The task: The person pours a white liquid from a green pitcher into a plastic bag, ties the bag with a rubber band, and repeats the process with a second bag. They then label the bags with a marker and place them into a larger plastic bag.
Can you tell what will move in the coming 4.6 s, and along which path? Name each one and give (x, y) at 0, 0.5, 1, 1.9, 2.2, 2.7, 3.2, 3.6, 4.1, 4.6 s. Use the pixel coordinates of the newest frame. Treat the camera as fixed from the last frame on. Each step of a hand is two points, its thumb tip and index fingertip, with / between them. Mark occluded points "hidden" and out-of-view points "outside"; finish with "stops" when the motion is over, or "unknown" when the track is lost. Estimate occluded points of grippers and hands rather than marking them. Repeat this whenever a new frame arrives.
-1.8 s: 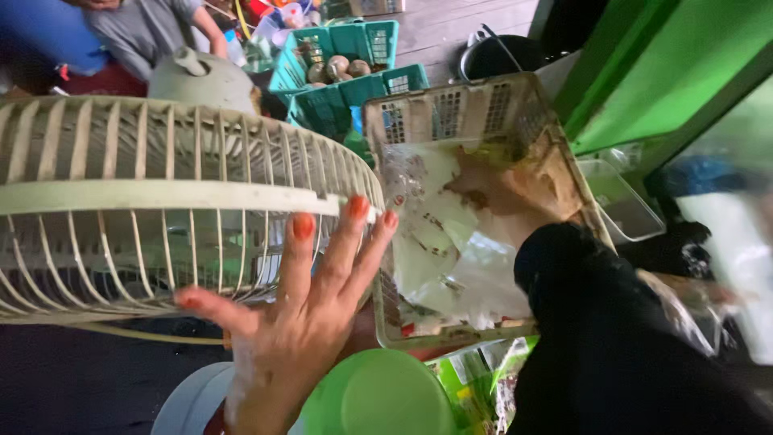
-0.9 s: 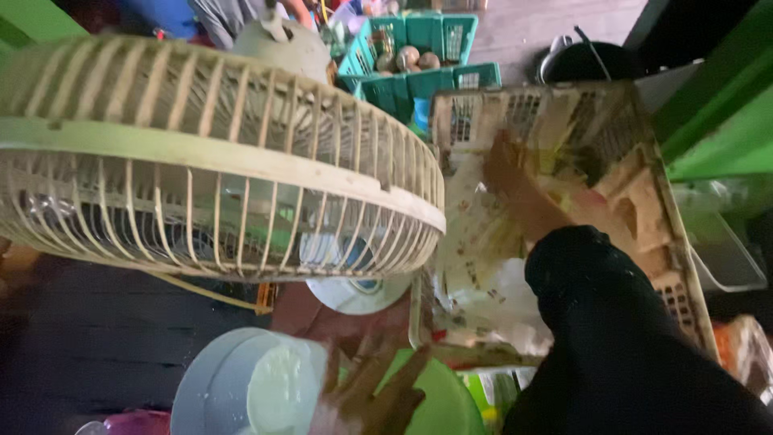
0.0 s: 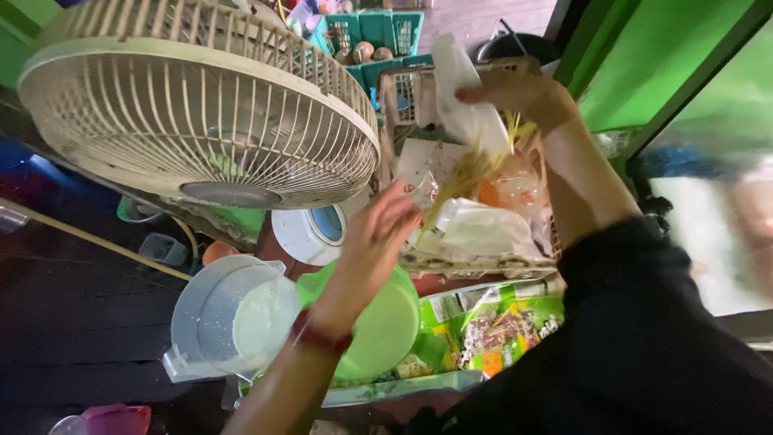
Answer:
green plastic pitcher: (377, 324) (377, 324) (377, 324) (377, 324) (377, 324) (377, 324) (377, 324) (373, 294) (373, 391) outside
stack of clear plastic bags: (469, 103) (472, 145) (427, 186) (427, 201) stops
clear plastic bag: hidden hidden (476, 174) (507, 404) outside outside outside outside outside outside
left hand: (414, 221)/(403, 179) (428, 164)/(424, 164) (503, 210)/(469, 162) outside outside outside outside outside/(257, 400) (299, 426)/(320, 358) (366, 421)/(363, 335)
right hand: (449, 103)/(465, 97) (502, 145)/(503, 127) (502, 155)/(488, 152) (649, 393)/(668, 352) outside outside outside/(369, 428) (425, 339)/(433, 306) (435, 384)/(437, 352) (447, 419)/(470, 376)

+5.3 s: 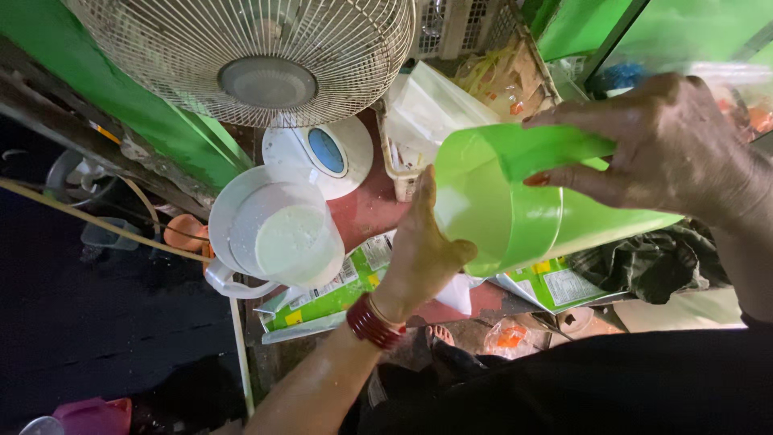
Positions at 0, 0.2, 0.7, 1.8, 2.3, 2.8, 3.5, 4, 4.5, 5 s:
green plastic pitcher: (537, 199) (527, 206) (554, 196) (560, 230) (602, 27) (582, 38) stops
clear plastic bag: (454, 294) (458, 297) (448, 255) (431, 268) (434, 254) (422, 246) (438, 256) (425, 262) (415, 266) (418, 264)
left hand: (467, 243)/(426, 163) (471, 250)/(425, 172) (471, 271)/(418, 196) (435, 306)/(394, 234) (434, 292)/(394, 223) (416, 267)/(375, 201) (419, 243)/(411, 243) (418, 252)/(398, 226) (419, 267)/(411, 248) (425, 277)/(418, 256)
right hand: (548, 176)/(542, 122) (533, 193)/(527, 138) (480, 233)/(463, 168) (615, 197)/(615, 167) outside (456, 210)/(454, 209) (486, 245)/(477, 175) (435, 243)/(436, 212) (415, 283)/(405, 247) (433, 150)/(425, 151)

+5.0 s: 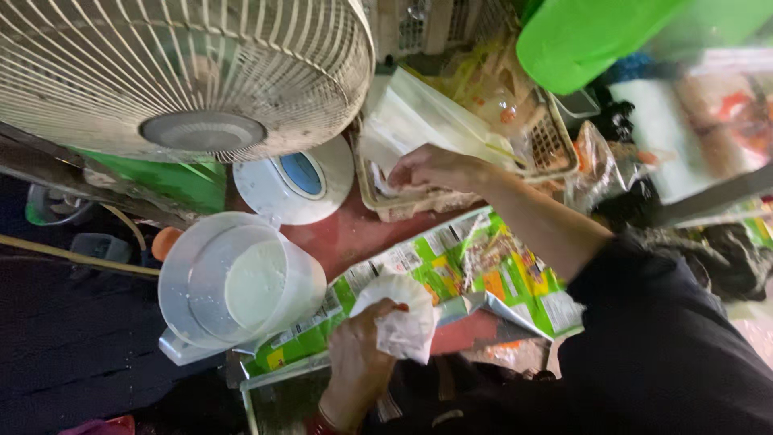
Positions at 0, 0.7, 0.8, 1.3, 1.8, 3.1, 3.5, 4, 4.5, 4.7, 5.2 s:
stack of clear plastic bags: (429, 123) (466, 125) (466, 150) stops
clear plastic bag: (399, 317) (394, 309) (392, 309) (406, 312) (403, 318) (423, 328) (403, 329) (406, 308) (423, 333) (427, 327) (413, 323)
yellow tie strip: hidden hidden (414, 144) (400, 278) (417, 305) (440, 346) (394, 288) hidden hidden hidden (411, 264)
left hand: (406, 330)/(398, 307) (388, 325)/(392, 301) (379, 309)/(388, 297) (399, 289)/(403, 283) (387, 284)/(386, 273) (423, 340)/(423, 336) (382, 304)/(385, 296) (405, 321)/(408, 319) (420, 355)/(423, 344) (424, 356)/(426, 344) (410, 328)/(416, 328)
right hand: (415, 174)/(407, 172) (404, 147)/(405, 151) (411, 153)/(409, 156) (390, 251)/(388, 248) (423, 316)/(416, 295) (375, 323)/(370, 321) (422, 324)/(416, 322) (390, 409)/(390, 376) (392, 335)/(366, 341) (389, 324)/(377, 327) (464, 283)/(424, 292)

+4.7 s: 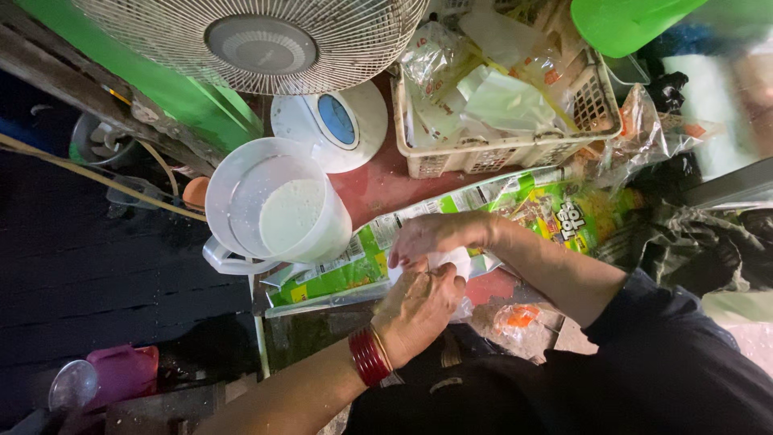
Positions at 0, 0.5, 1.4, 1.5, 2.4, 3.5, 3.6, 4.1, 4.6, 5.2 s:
clear plastic bag: (447, 268) (434, 262) (443, 267) (443, 264) (430, 253) (439, 271) (439, 270) (436, 269) (431, 264) (438, 257)
yellow tie strip: hidden (439, 201) (472, 286) (467, 284) (423, 272) (448, 253) (448, 254) (445, 218) (428, 214) (448, 226)
left hand: (442, 295)/(445, 285) (431, 265)/(436, 267) (444, 284)/(447, 284) (441, 283)/(447, 283) (419, 222)/(428, 227) (431, 262)/(439, 254) (430, 256)/(438, 247) (424, 240)/(422, 226) (417, 233)/(405, 210) (430, 261)/(431, 234)
right hand: (412, 261)/(398, 266) (491, 219)/(448, 232) (419, 244)/(406, 235) (419, 244)/(405, 240) (447, 307)/(436, 292) (446, 236)/(440, 239) (448, 237)/(445, 238) (438, 234)/(434, 222) (448, 223)/(443, 224) (448, 231)/(445, 225)

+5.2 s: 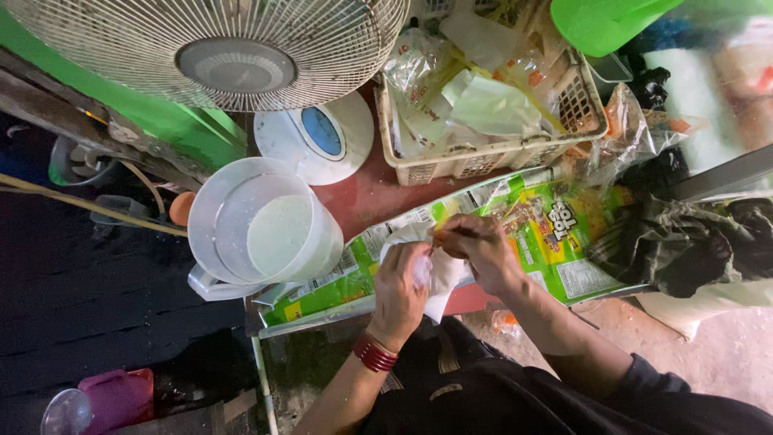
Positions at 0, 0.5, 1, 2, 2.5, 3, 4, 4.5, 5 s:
clear plastic bag: (431, 268) (429, 267) (428, 277) (430, 260) (437, 276) (434, 281) (426, 252) (513, 241) (569, 222)
yellow tie strip: (440, 236) (442, 258) (445, 281) (423, 230) (425, 242) (406, 244) hidden hidden hidden
left hand: (424, 272)/(423, 245) (434, 280)/(430, 246) (444, 279)/(448, 246) (409, 232)/(408, 228) (422, 246)/(430, 250) (417, 260)/(418, 266) (409, 247)/(404, 227) (535, 249)/(526, 234) (558, 292)/(556, 277)
right hand: (440, 240)/(437, 234) (443, 261)/(432, 253) (454, 260)/(441, 265) (458, 289)/(452, 288) (436, 242)/(434, 239) (428, 248)/(418, 240) (434, 305)/(452, 234) (516, 244)/(524, 205) (594, 206)/(585, 179)

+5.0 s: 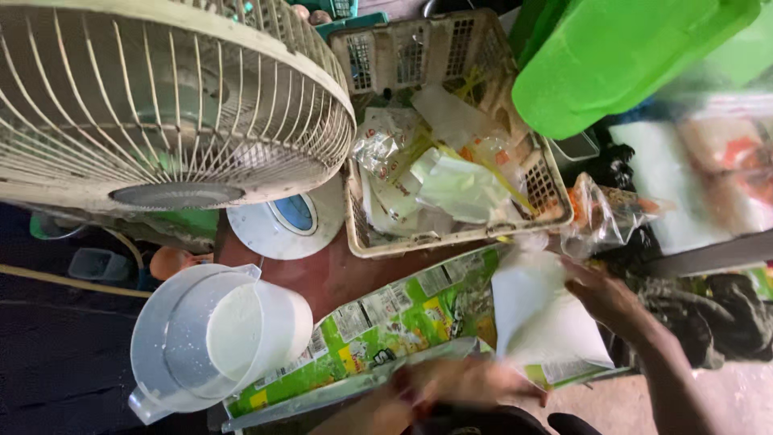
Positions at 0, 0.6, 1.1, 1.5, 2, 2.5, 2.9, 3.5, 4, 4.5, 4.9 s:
clear plastic bag: (543, 308) (528, 316) stops
clear plastic bag: (451, 117) (447, 110) (444, 104) (443, 319) (405, 392) (351, 385) (324, 433) outside outside outside outside
left hand: (530, 402)/(532, 370) (482, 426)/(459, 377) (435, 383)/(412, 348) (411, 338)/(390, 275) (346, 346)/(352, 342) (355, 378)/(356, 376) (304, 422)/(312, 408) outside outside outside outside
right hand: (570, 283)/(560, 255) (437, 141)/(446, 124) (461, 131)/(475, 126) (453, 270)/(447, 263) (446, 336)/(434, 286) (404, 335)/(415, 277) (429, 340)/(383, 352) (402, 414)/(400, 420) outside outside outside/(214, 368)

